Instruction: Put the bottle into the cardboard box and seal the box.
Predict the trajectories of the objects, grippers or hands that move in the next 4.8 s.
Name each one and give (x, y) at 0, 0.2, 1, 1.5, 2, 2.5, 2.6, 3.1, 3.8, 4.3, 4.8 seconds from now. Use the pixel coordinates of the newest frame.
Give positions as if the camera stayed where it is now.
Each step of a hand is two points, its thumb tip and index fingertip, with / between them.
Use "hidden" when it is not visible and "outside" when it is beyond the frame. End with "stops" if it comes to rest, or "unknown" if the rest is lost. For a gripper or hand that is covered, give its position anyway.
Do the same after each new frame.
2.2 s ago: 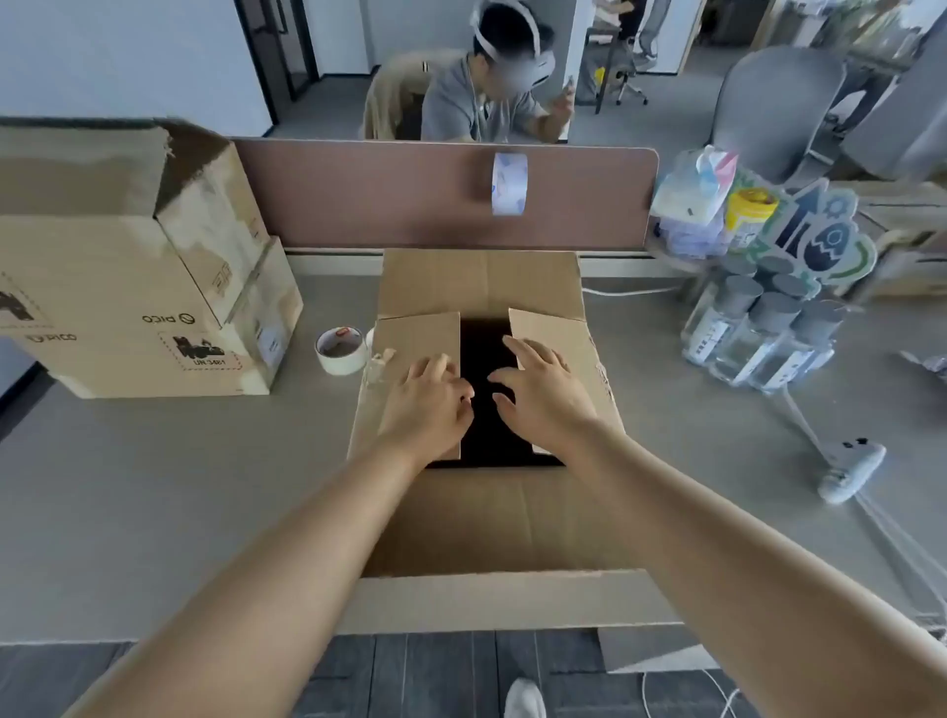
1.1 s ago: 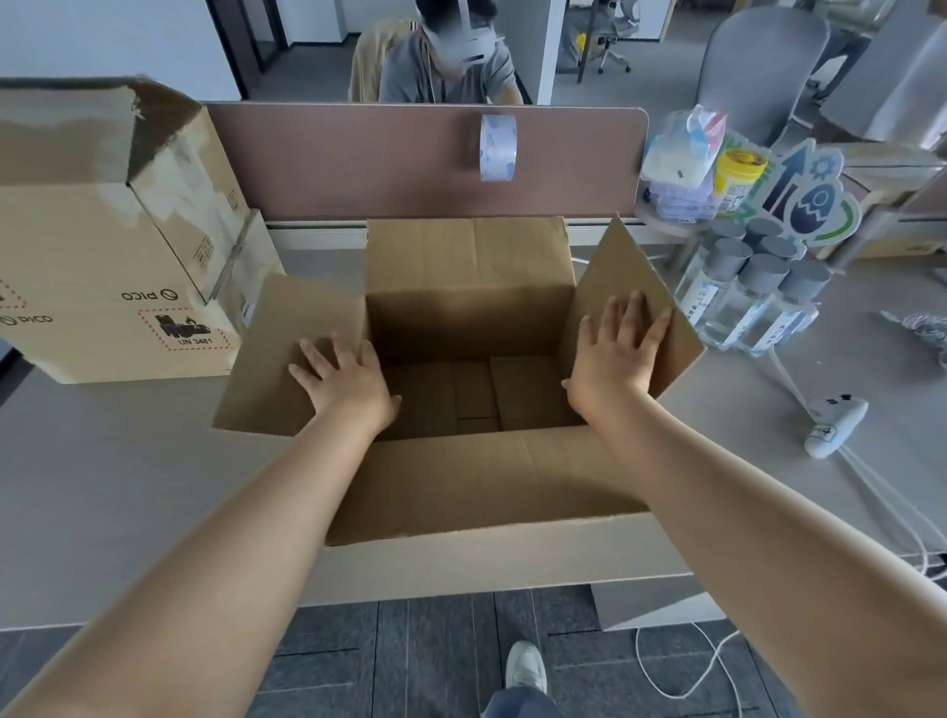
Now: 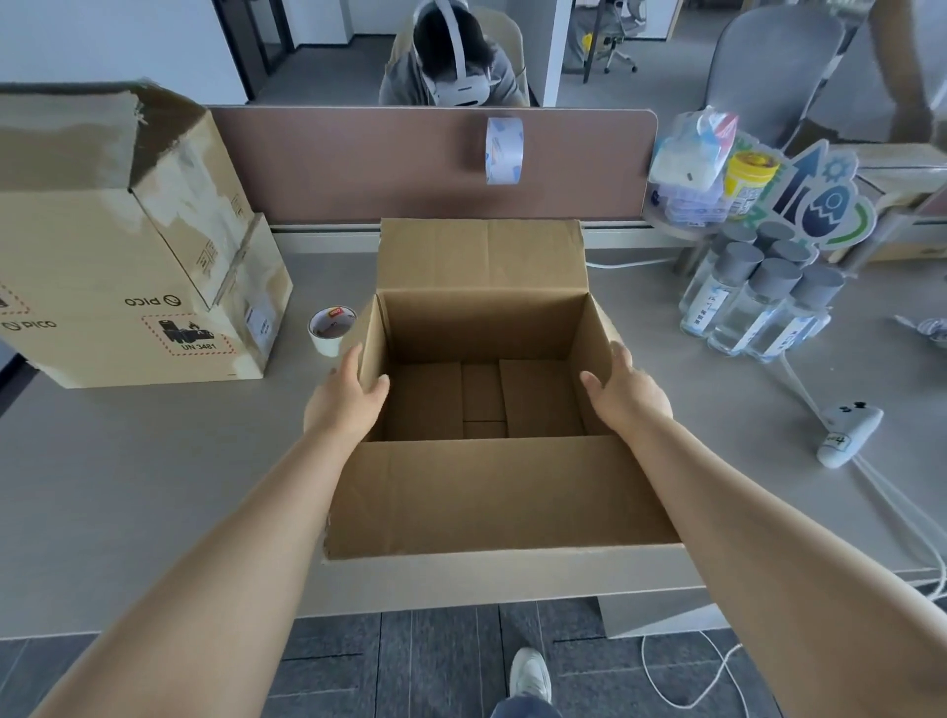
clear water bottle with grey cap: (718, 289) (718, 289) (718, 289) (718, 289) (718, 289) (718, 289) (718, 289) (729, 309) (635, 264) (445, 388) (431, 403)
clear water bottle with grey cap: (752, 308) (752, 308) (752, 308) (752, 308) (752, 308) (752, 308) (752, 308) (753, 313) (673, 266) (529, 385) (520, 410)
left hand: (382, 371)/(355, 341) (428, 438)/(405, 384) (429, 464)/(410, 415) (500, 372)/(473, 314) (683, 313)/(676, 267) (729, 280)/(756, 229) (726, 285)/(752, 238) (730, 322)/(742, 284) (640, 194)/(607, 204) (471, 340)/(423, 336) (455, 370)/(405, 357)
right hand: (589, 370)/(616, 346) (552, 391)/(585, 377) (551, 468)/(585, 396) (564, 385)/(588, 341) (723, 308)/(722, 291) (762, 293)/(791, 240) (762, 297)/(782, 244) (766, 330)/(769, 278) (659, 207)/(672, 182) (493, 338)/(518, 320) (492, 369)/(523, 349)

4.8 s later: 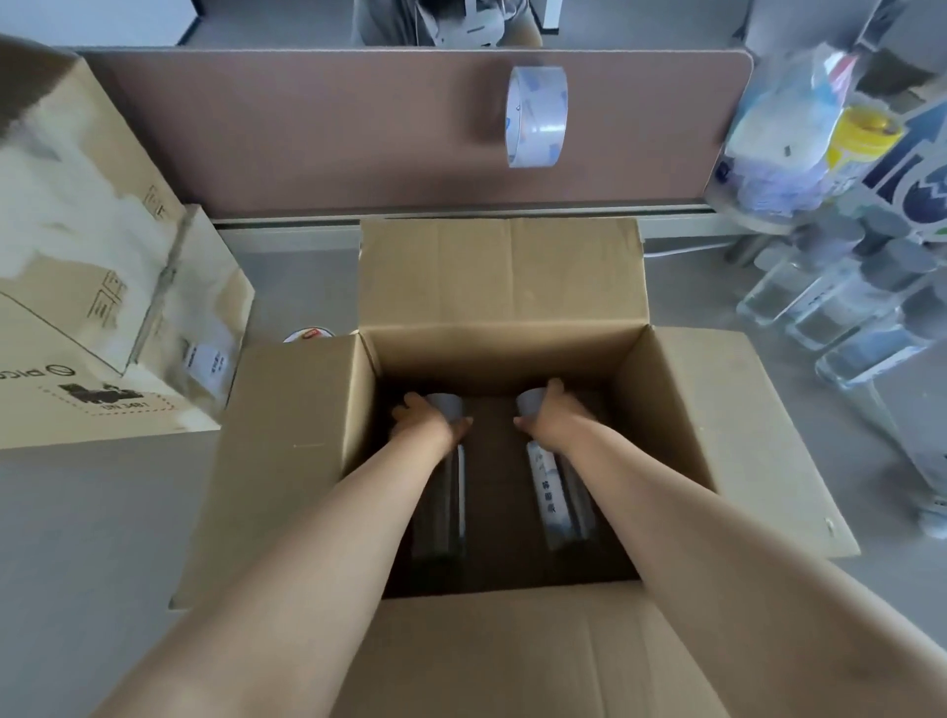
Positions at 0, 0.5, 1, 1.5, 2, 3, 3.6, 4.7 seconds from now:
clear water bottle with grey cap: (441, 481) (456, 532) (456, 532) (456, 532) (456, 532) hidden hidden hidden
clear water bottle with grey cap: (553, 474) (568, 487) (568, 487) (568, 487) (568, 487) hidden hidden hidden
left hand: (469, 420)/(403, 398) (485, 430)/(428, 378) (468, 565)/(436, 524) (407, 597)/(322, 584) (401, 623)/(359, 599) (230, 557)/(340, 535) (351, 459)/(269, 406) (381, 353)/(379, 356)
right hand: (515, 417)/(553, 384) (544, 415)/(569, 364) (622, 549)/(652, 488) (640, 577)/(711, 532) (645, 600)/(715, 547) (758, 585)/(733, 552) (537, 436)/(559, 362) (476, 369)/(499, 394)

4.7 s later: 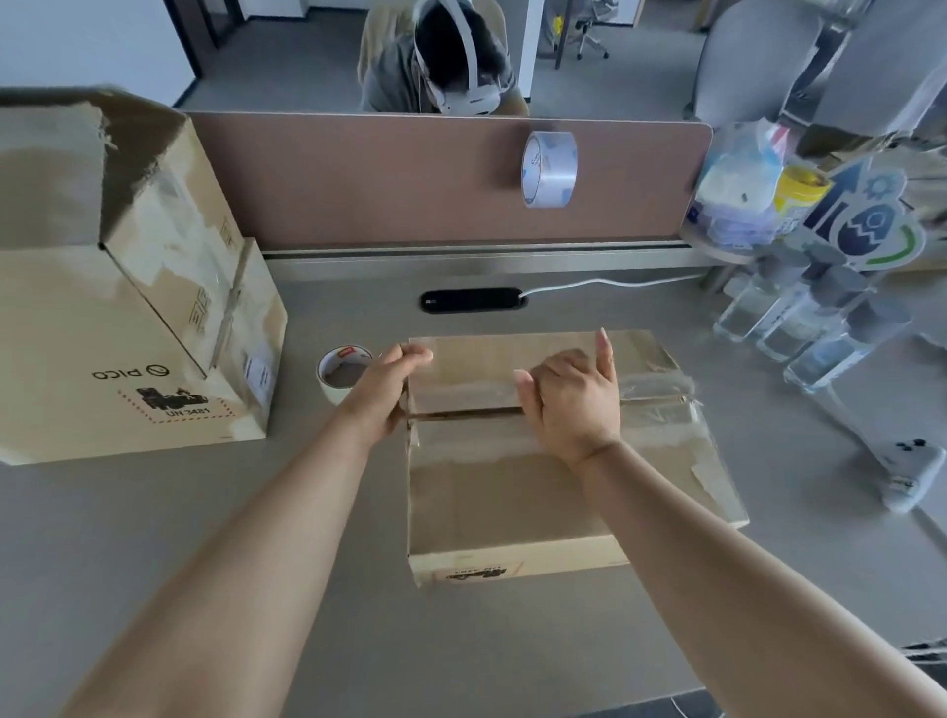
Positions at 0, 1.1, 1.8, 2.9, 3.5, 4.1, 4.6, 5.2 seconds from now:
brown cardboard box: (555, 444) (555, 409) (555, 422) stops
roll of clear packing tape: (346, 373) (358, 378) (567, 331) (640, 351) (671, 357) (658, 357) (644, 360) (636, 361)
small white oval cutter: hidden (398, 374) (583, 337) (672, 346) (730, 367) (728, 376) (699, 390) (700, 385)
left hand: (432, 357)/(432, 358) (373, 408)/(374, 391) (539, 375)/(539, 355) (629, 387)/(625, 300) (634, 373)/(654, 321) (633, 356)/(658, 323) (614, 378)/(628, 311) (610, 373)/(608, 334)
right hand: (523, 361)/(535, 387) (485, 343)/(497, 306) (612, 337)/(611, 305) (659, 344)/(662, 364) (728, 365)/(726, 356) (722, 378)/(716, 369) (690, 392)/(685, 388) (674, 385)/(688, 406)

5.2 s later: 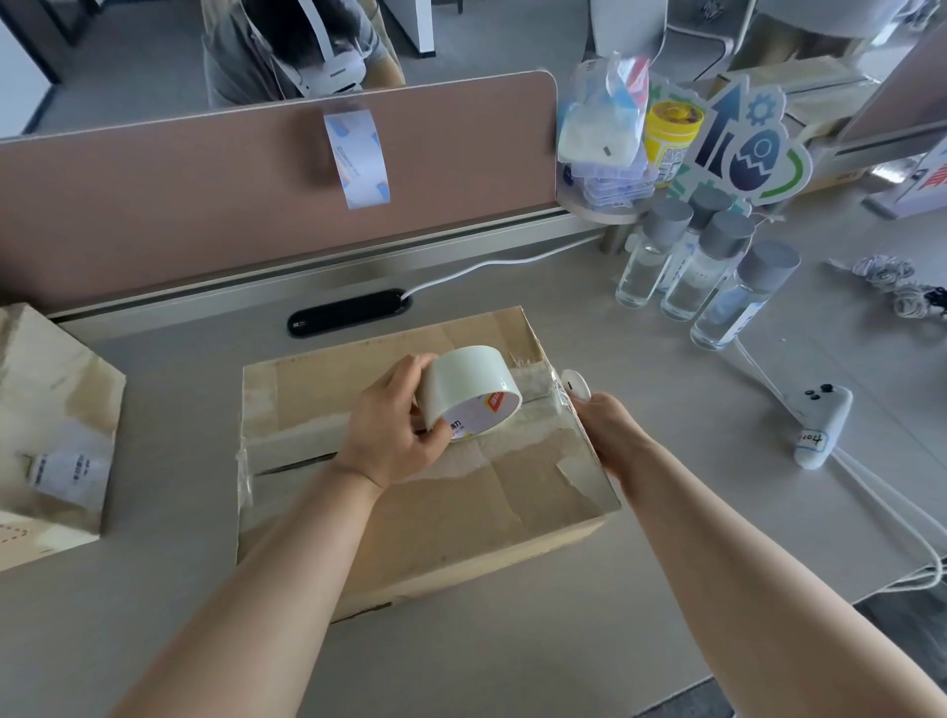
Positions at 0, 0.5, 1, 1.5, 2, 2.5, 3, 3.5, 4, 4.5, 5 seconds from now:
roll of clear packing tape: (471, 392) (466, 387) (467, 393) (460, 396) (448, 398) (392, 414) (401, 414) (396, 408) (330, 432) (340, 425) (286, 436)
small white oval cutter: (574, 386) (616, 375) (520, 353) (521, 359) (500, 364) (494, 358) (456, 372) (452, 379) (444, 383) (401, 387) (397, 378)
left hand: (446, 410)/(440, 360) (447, 400)/(431, 341) (456, 398)/(438, 347) (440, 416)/(444, 334) (439, 430)/(422, 348) (367, 433)/(358, 378) (412, 457)/(378, 354) (391, 433)/(364, 379) (306, 453)/(283, 404) (342, 479)/(314, 436) (255, 457)/(244, 422)
right hand: (547, 391)/(562, 416) (585, 384)/(593, 386) (534, 368)/(523, 375) (524, 379)/(517, 381) (489, 426)/(475, 390) (486, 380)/(487, 388) (445, 436)/(422, 396) (448, 437)/(443, 411) (434, 441)/(437, 411) (399, 455)/(375, 420) (381, 402)/(387, 406)

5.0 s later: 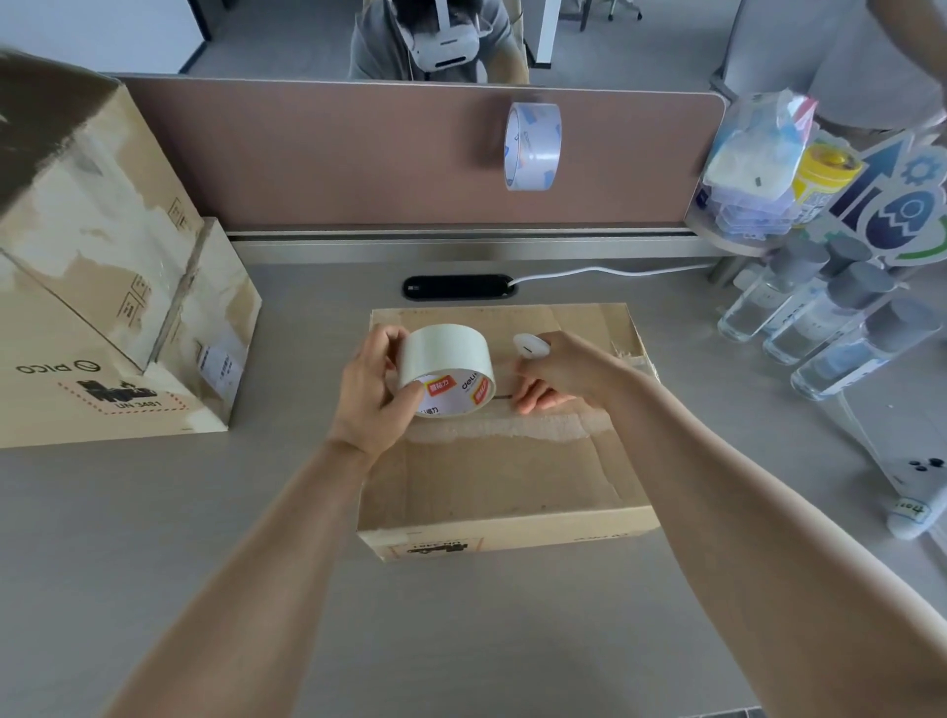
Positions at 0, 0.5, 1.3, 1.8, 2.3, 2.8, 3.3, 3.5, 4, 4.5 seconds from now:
roll of clear packing tape: (445, 370) (453, 376) (432, 393) (422, 393) (416, 392) (367, 405) (310, 419) (311, 417) (312, 407) (279, 419)
small white oval cutter: (531, 346) (507, 356) (515, 363) (474, 364) (473, 366) (460, 374) (421, 371) (399, 368) (390, 370) (386, 375)
left hand: (421, 381)/(411, 350) (447, 384)/(430, 358) (395, 339)/(384, 394) (378, 351)/(385, 399) (372, 343)/(375, 398) (336, 347)/(301, 408) (298, 361)/(261, 414) (285, 356)/(260, 409) (287, 358)/(272, 406) (270, 368)/(239, 414)
right hand: (512, 365)/(515, 370) (489, 418)/(468, 374) (504, 419)/(499, 386) (460, 425)/(445, 386) (452, 426)/(438, 380) (447, 424)/(452, 394) (415, 415)/(411, 393) (396, 410)/(391, 392) (381, 423)/(372, 394) (371, 418)/(372, 394)

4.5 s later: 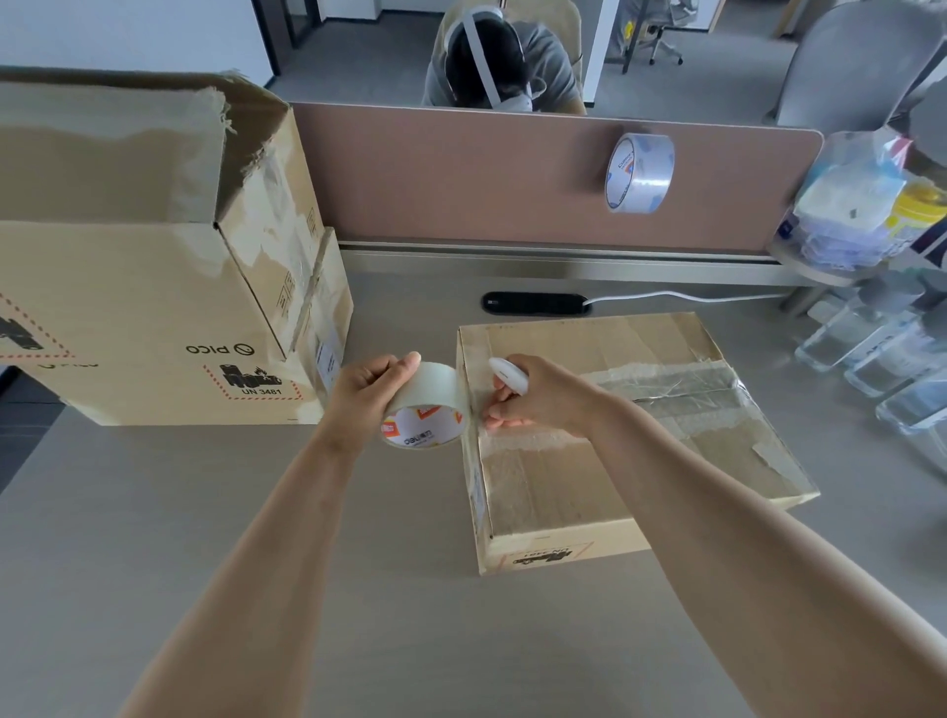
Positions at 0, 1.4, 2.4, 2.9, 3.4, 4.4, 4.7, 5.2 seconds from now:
brown cardboard box: (618, 434) (656, 445) (631, 442) (595, 440) (576, 428) stops
roll of clear packing tape: (422, 407) (481, 467) (461, 488) (442, 495) (429, 496) (412, 504) (413, 504) (394, 499)
small white oval cutter: (509, 375) (563, 384) (573, 374) (544, 413) (537, 434) (476, 471) (478, 468) (458, 449)
left hand: (421, 359)/(384, 400) (497, 435)/(498, 444) (495, 468)/(490, 445) (467, 476)/(477, 471) (468, 485)/(464, 483) (459, 472)/(442, 481) (462, 473)/(445, 482) (444, 472)/(423, 481)
right hand: (492, 414)/(496, 392) (536, 401)/(538, 402) (558, 388)/(569, 372) (538, 415)/(545, 398) (531, 434)/(539, 430) (469, 478)/(485, 479) (471, 456)/(490, 453) (492, 477)/(500, 468)

